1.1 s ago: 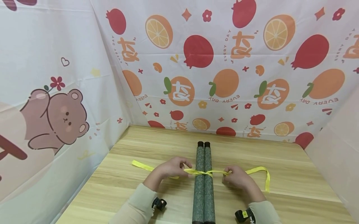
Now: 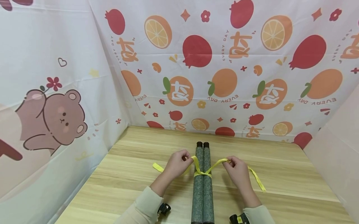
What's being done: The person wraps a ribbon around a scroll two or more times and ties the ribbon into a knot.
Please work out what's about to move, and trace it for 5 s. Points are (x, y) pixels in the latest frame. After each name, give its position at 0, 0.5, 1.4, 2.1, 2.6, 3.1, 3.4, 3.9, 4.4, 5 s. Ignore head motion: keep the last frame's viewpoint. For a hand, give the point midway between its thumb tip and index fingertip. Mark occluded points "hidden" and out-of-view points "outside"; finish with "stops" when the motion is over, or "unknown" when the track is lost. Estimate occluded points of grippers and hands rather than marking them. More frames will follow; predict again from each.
left hand: (182, 161) (185, 162) (182, 179) (188, 169) (190, 165) (192, 171) (193, 173) (189, 166) (189, 165) (181, 166)
right hand: (214, 162) (214, 163) (213, 164) (216, 164) (223, 151) (216, 139) (182, 150) (185, 159) (189, 165) (192, 166)

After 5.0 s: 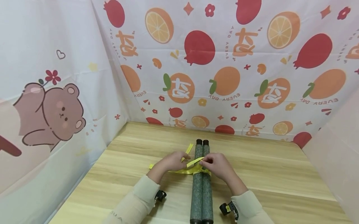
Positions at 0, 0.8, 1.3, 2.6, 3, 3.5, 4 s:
left hand: (180, 164) (172, 158) (188, 174) (191, 166) stops
right hand: (191, 165) (192, 163) (191, 163) (190, 163) (189, 164) (189, 186) (194, 181)

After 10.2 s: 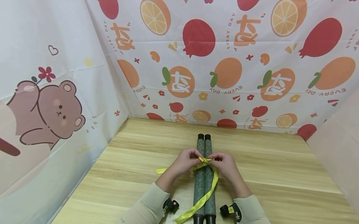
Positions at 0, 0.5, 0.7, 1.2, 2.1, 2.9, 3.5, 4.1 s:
left hand: (194, 160) (193, 160) (193, 160) (191, 158) (183, 160) (178, 159) (176, 162) unknown
right hand: (199, 161) (201, 158) (201, 159) (201, 159) (211, 161) (216, 165) (220, 170) unknown

